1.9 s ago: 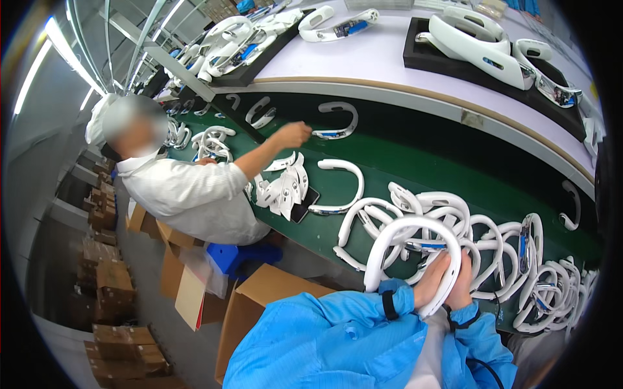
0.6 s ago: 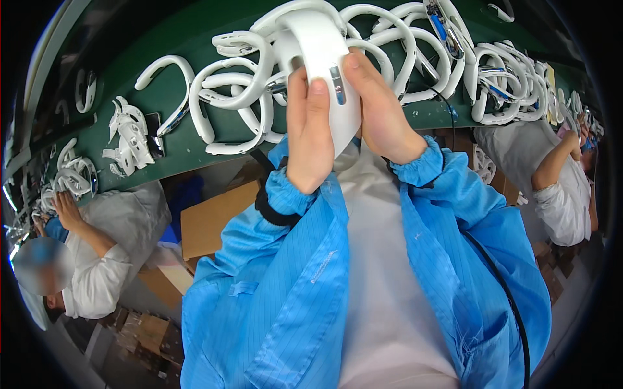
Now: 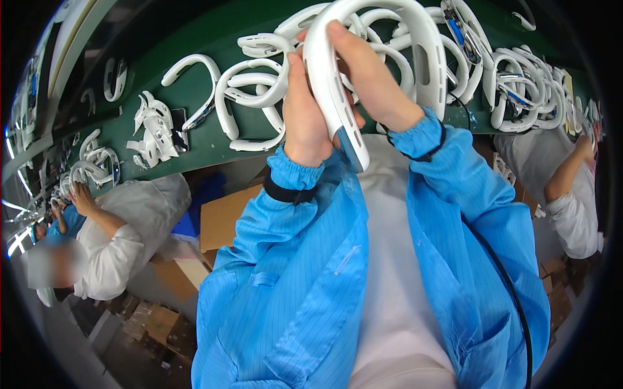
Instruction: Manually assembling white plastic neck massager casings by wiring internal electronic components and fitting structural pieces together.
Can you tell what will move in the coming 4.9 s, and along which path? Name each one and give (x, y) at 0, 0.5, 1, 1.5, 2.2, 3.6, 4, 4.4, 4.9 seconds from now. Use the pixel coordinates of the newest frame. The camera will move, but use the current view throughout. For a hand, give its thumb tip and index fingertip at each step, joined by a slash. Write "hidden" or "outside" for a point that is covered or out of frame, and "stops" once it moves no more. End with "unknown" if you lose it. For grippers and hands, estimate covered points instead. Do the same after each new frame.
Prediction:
white U-shaped neck massager: (336, 29) (338, 64) (335, 49) (309, 50) outside outside outside outside outside
white U-shaped neck massager: (300, 21) (300, 21) (300, 21) (300, 21) (300, 21) (300, 21) (300, 21) (300, 21) (348, 24)
left hand: (288, 59)/(345, 69) (290, 64)/(338, 58) (303, 60)/(345, 51) (291, 49)/(346, 49) (339, 88)/(364, 79) (335, 87)/(314, 57) (300, 114)/(292, 102) (335, 102)/(321, 89) (348, 81)/(337, 64)
right hand: (329, 30)/(309, 50) (333, 60)/(307, 75) (343, 45)/(322, 62) (336, 22)/(308, 57) (363, 2)/(312, 26) outside outside outside (377, 65)/(367, 47)

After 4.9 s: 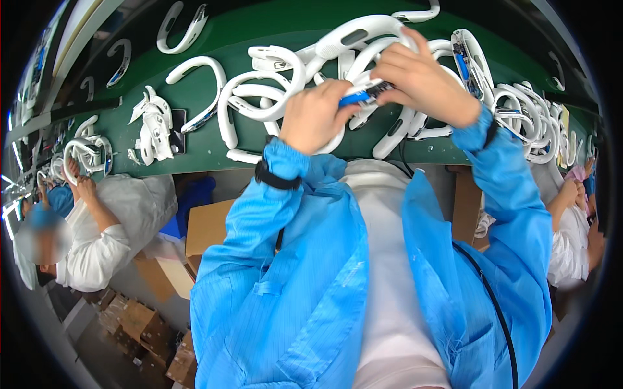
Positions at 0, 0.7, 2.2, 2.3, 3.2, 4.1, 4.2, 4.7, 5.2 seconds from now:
white U-shaped neck massager: (365, 53) (275, 122) (261, 85) (262, 86) (257, 84) (272, 83) (275, 77) (322, 94) (333, 97)
left hand: (356, 108)/(348, 90) (263, 147)/(313, 126) (319, 159)/(322, 103) (320, 160)/(322, 103) (309, 148)/(307, 92) (248, 87)/(301, 63) (251, 84)/(308, 61) (298, 90)/(353, 83) (306, 96)/(364, 100)
right hand: (386, 97)/(379, 78) (365, 121)/(357, 113) (347, 148)/(340, 152) (348, 148)/(341, 152) (354, 142)/(348, 125) (466, 184)/(463, 172) (484, 178)/(470, 161) (473, 164)/(471, 140) (365, 141)/(356, 120)

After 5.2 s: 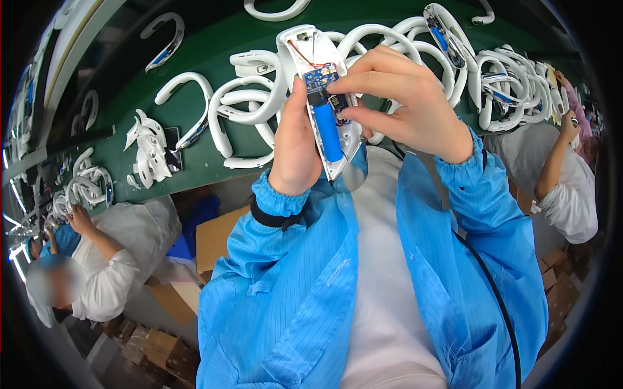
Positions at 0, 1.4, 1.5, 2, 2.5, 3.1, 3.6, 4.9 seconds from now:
white U-shaped neck massager: (316, 78) (326, 78) (327, 77) (328, 77) (293, 88) (172, 142) (182, 128) (239, 66)
white slotted casing cover: (326, 56) (326, 56) (326, 56) (326, 56) (326, 56) (326, 56) (339, 73) (272, 87)
left hand: (291, 81)/(347, 77) (288, 78)/(346, 68) (287, 77)/(343, 67) (292, 78)/(351, 69) (255, 97)/(313, 78) (158, 186)/(186, 146) (171, 166)/(200, 127) (245, 105)/(286, 78)
right hand: (355, 112)/(342, 92) (356, 115)/(353, 96) (356, 114)/(353, 96) (357, 116)/(354, 94) (415, 62)/(405, 49) (353, 91)/(337, 78) (340, 55)/(339, 54) (316, 165)/(300, 161)

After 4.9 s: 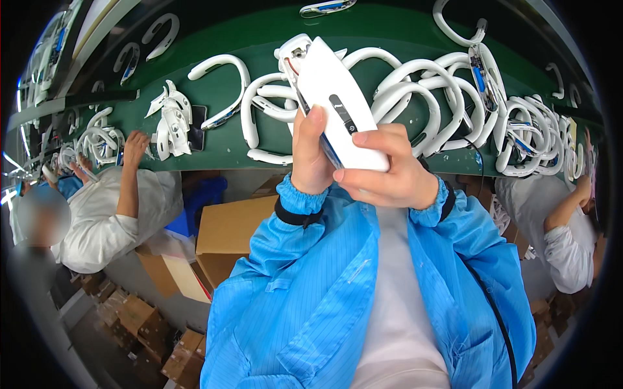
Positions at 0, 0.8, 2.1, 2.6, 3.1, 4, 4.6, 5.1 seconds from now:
white U-shaped neck massager: (297, 68) (336, 76) (371, 82) (370, 82) (352, 75) (322, 70) (409, 97) (369, 65)
white slotted casing cover: (341, 105) (448, 64) (440, 86) (445, 87) (417, 99) (389, 104) (447, 154) (422, 58)
left hand: (298, 109)/(338, 90) (299, 87)/(356, 61) (391, 108)/(395, 74) (372, 108)/(396, 73) (319, 88)/(370, 71) (305, 73)/(388, 59) (423, 167)/(445, 132) (429, 121)/(416, 84)
right hand: (350, 180)/(341, 176) (446, 108)/(439, 84) (419, 123)/(439, 87) (426, 123)/(455, 85) (399, 149)/(427, 106) (389, 157)/(414, 109) (435, 93)/(404, 84) (408, 101)/(416, 69)

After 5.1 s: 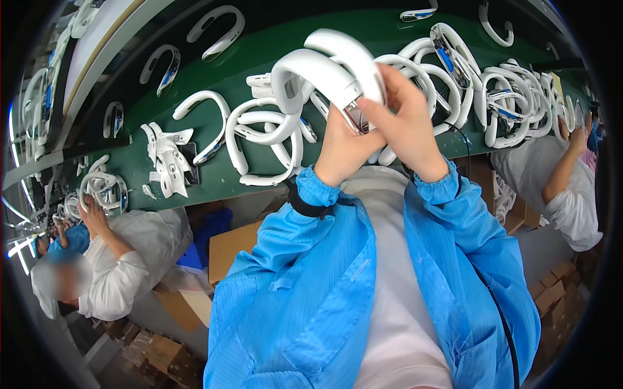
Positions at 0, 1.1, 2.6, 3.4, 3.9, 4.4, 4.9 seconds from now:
white U-shaped neck massager: (319, 78) (289, 92) (304, 85) (296, 86) (299, 91) (298, 81) (281, 69)
white slotted casing cover: (352, 60) (347, 111) (364, 114) (335, 112) (335, 123) (356, 136) (357, 124)
left hand: (387, 116)/(369, 84) (328, 116)/(335, 69) (367, 117)/(377, 99) (352, 136)/(377, 83) (342, 123)/(368, 83) (348, 75)/(356, 65) (343, 49)/(341, 49)
right hand: (360, 103)/(366, 69) (366, 159)/(379, 108) (377, 166)/(395, 128) (373, 126)/(359, 128) (356, 113)/(331, 121) (357, 68)/(331, 102) (334, 57)/(316, 73)

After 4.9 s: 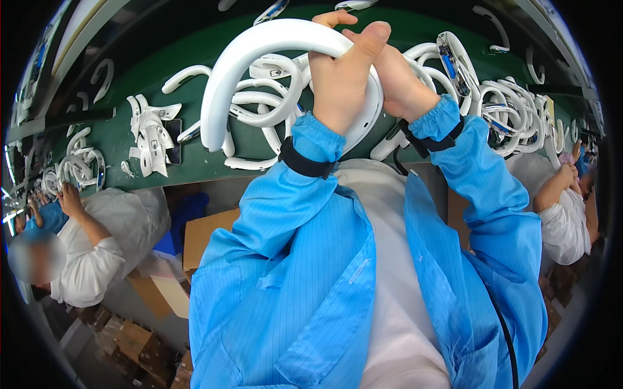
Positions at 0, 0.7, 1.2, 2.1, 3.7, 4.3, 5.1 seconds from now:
white U-shaped neck massager: (297, 39) (334, 18) (333, 50) (355, 44) (383, 43) (487, 80) (416, 92)
white slotted casing cover: (368, 107) (379, 80) (350, 105) (349, 125) (380, 122) (458, 129) (392, 153)
left hand: (373, 28)/(363, 30) (390, 117)/(376, 79) (335, 59)/(341, 55) (303, 49)/(351, 76) (349, 50)/(371, 43) (405, 54)/(444, 55) (357, 95)/(386, 90)
right hand: (353, 37)/(330, 51) (370, 19)/(356, 44) (348, 23)/(334, 38) (380, 35)/(337, 47) (377, 43)/(361, 48) (536, 110)/(439, 44) (411, 115)/(394, 88)

